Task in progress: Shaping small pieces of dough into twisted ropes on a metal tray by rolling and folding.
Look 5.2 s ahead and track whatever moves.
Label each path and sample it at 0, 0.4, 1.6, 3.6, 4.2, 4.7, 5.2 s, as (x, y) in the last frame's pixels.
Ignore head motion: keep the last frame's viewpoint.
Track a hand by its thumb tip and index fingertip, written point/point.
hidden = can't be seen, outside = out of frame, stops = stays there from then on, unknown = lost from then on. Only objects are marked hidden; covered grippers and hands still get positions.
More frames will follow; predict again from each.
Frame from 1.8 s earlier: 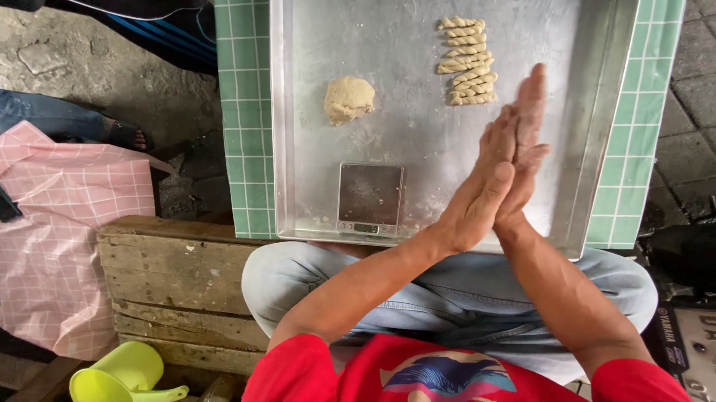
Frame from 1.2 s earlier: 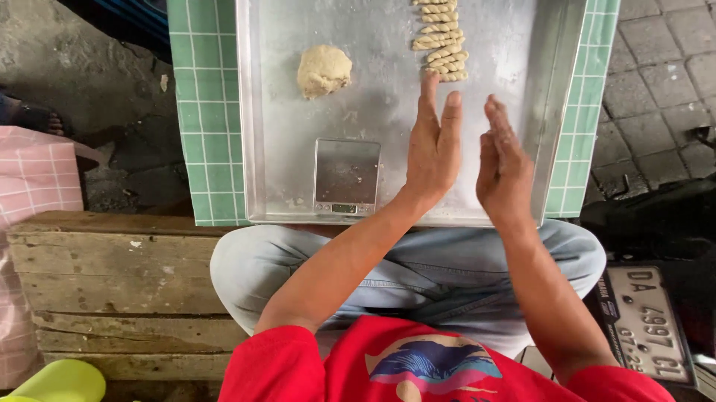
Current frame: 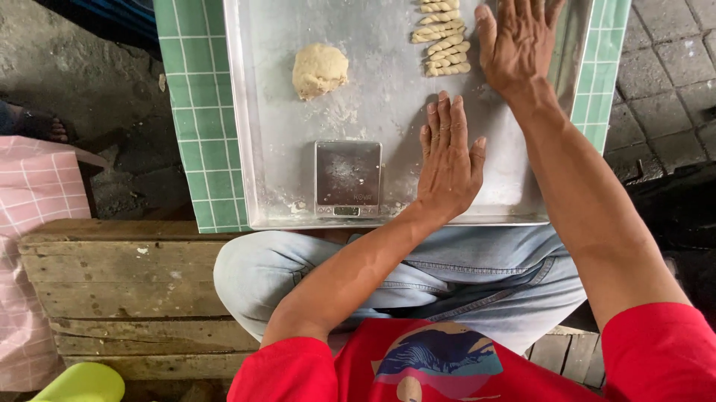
small dough piece shaped into a twisted rope: hidden (509, 100) hidden (508, 104) (523, 122) (537, 138) (532, 158)
left hand: (481, 143)/(457, 100) (478, 158)/(467, 110) unknown
right hand: (480, 20)/outside (561, 87)/(579, 24) (589, 74)/(627, 45) (605, 74)/(626, 44) (605, 71)/(624, 42) (621, 129)/(648, 86) (510, 189)/(546, 145)

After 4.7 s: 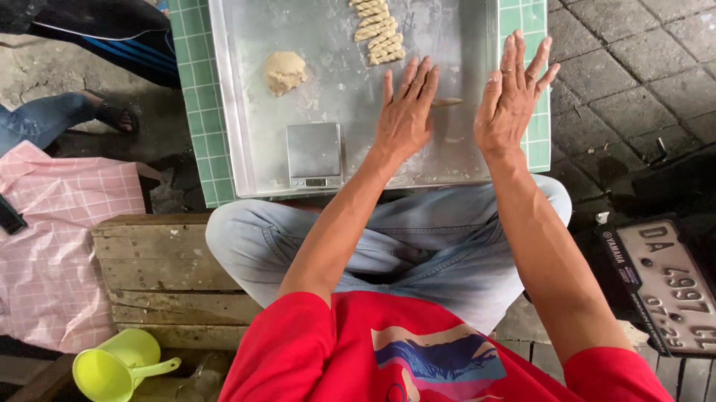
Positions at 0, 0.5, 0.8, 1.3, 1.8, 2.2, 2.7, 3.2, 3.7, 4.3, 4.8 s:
small dough piece shaped into a twisted rope: (442, 102) (440, 117) (436, 120) (428, 122) (421, 124) (415, 114) (419, 119) (423, 124) (421, 118) (405, 140) (413, 138)
left hand: (427, 114)/(435, 66) (433, 140)/(434, 102) (414, 129)/(419, 103) (423, 115)/(422, 84) (419, 159)/(406, 120) (397, 113)/(394, 116) (419, 121)/(411, 85) (413, 150)/(401, 112) (404, 123)/(401, 92) (406, 176)/(392, 142) (398, 136)/(392, 140)
right hand: (494, 77)/(505, 37) (426, 148)/(455, 108) (452, 144)/(450, 116) (424, 114)/(434, 81) (423, 161)/(438, 124) (435, 119)/(432, 112) (405, 123)/(418, 85) (428, 151)/(437, 116) (419, 130)/(430, 96) (418, 182)/(434, 149) (427, 156)/(433, 149)

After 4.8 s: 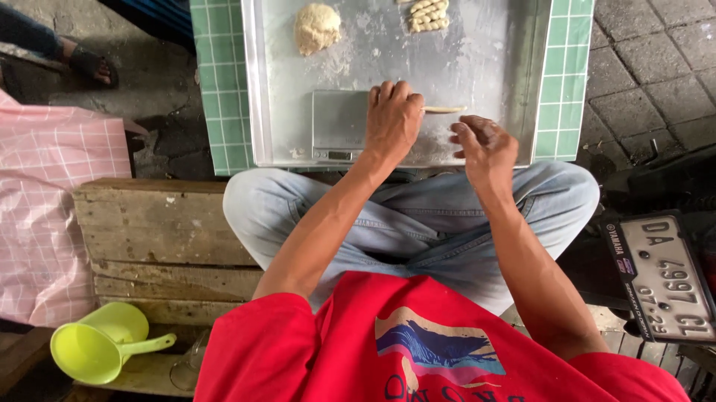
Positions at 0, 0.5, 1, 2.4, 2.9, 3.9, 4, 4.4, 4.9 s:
small dough piece shaped into a twisted rope: (436, 109) (426, 46) (398, 34) (416, 19) (413, 17) stops
left hand: (420, 106)/(414, 110) (417, 59)/(420, 51) (396, 25)/(397, 10) (412, 22)/(407, 20) (408, 13)/(397, 3) (405, 16)/(404, 17) (404, 12)/(403, 12) (402, 14)/(394, 14) (403, 8)/outside
right hand: (456, 124)/(460, 119) (434, 49)/(435, 49) (413, 34)/(409, 29) (420, 23)/(423, 22) (420, 22)/(424, 13) (413, 26)/(416, 9) (411, 31)/(416, 14) (404, 28)/(407, 2) (410, 30)/(411, 4)

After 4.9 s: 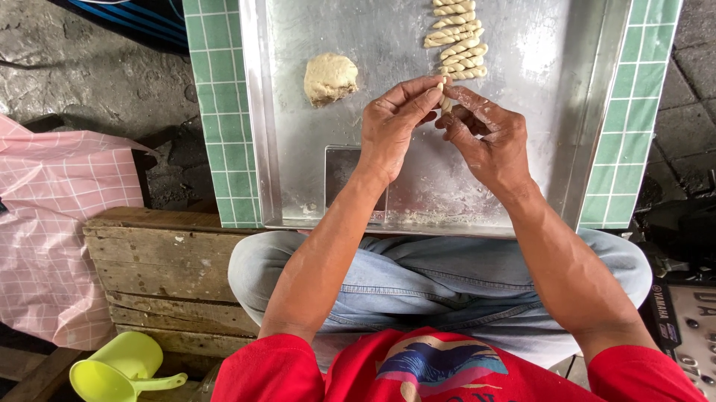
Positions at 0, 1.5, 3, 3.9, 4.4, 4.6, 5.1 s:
small dough piece shaped into a twisted rope: (444, 97) (452, 106) hidden (465, 74) stops
left hand: (438, 94)/(436, 76) (433, 109)/(435, 98) (451, 110)/(452, 67) (318, 166)/(259, 139) (367, 163)/(344, 131) (371, 163)/(347, 130) (372, 166)/(350, 136)
right hand: (444, 119)/(448, 87) (468, 107)/(470, 94) (456, 119)/(473, 72) (454, 179)/(491, 151) (447, 218)/(466, 206) (452, 220)/(471, 208) (445, 221)/(462, 208)

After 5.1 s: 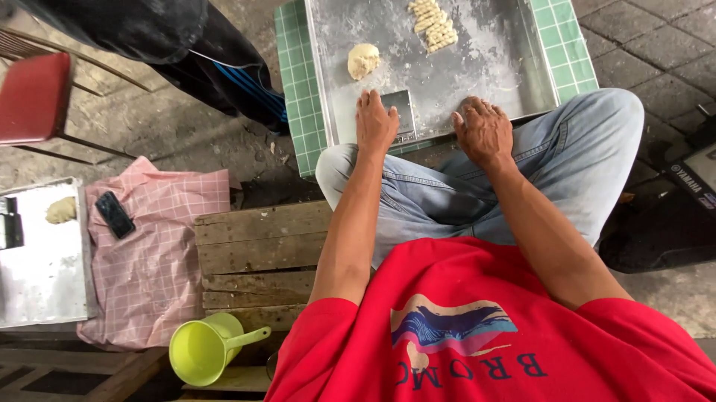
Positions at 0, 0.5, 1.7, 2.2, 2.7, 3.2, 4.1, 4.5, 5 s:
large dough ball: (362, 60) (362, 60) (362, 60) (362, 60) (362, 60) (362, 60) (356, 54) (463, 92) (453, 96)
left hand: (392, 107)/(374, 92) (395, 91)/(397, 88) (431, 39)/(431, 37) (433, 39)/(434, 30) (409, 14)/outside (413, 24)/(415, 1) (361, 62)/(353, 34) (450, 92)/(451, 70) (445, 65)/(452, 69)
right hand: (452, 115)/(463, 109) (454, 116)/(464, 105) (459, 94)/(468, 92) (459, 96)/(468, 95) (458, 96)/(472, 98) (457, 94)/(471, 96) (454, 99)/(466, 100) (481, 62)/(464, 71) (460, 60)/(440, 68)

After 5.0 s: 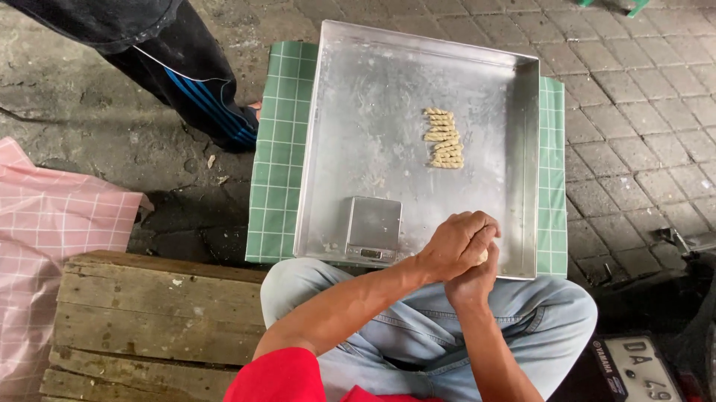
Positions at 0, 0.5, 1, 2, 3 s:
large dough ball: (480, 252) (525, 242) (473, 212) (472, 204) (457, 195)
left hand: (491, 231)/(493, 233) (476, 194)/(455, 152) (481, 207)/(460, 191) (462, 208)/(451, 204) (454, 198)/(451, 175)
right hand: (501, 226)/(473, 217) (512, 228)/(528, 224) (490, 214)/(479, 200) (475, 213)/(474, 209) (475, 213)/(479, 203)

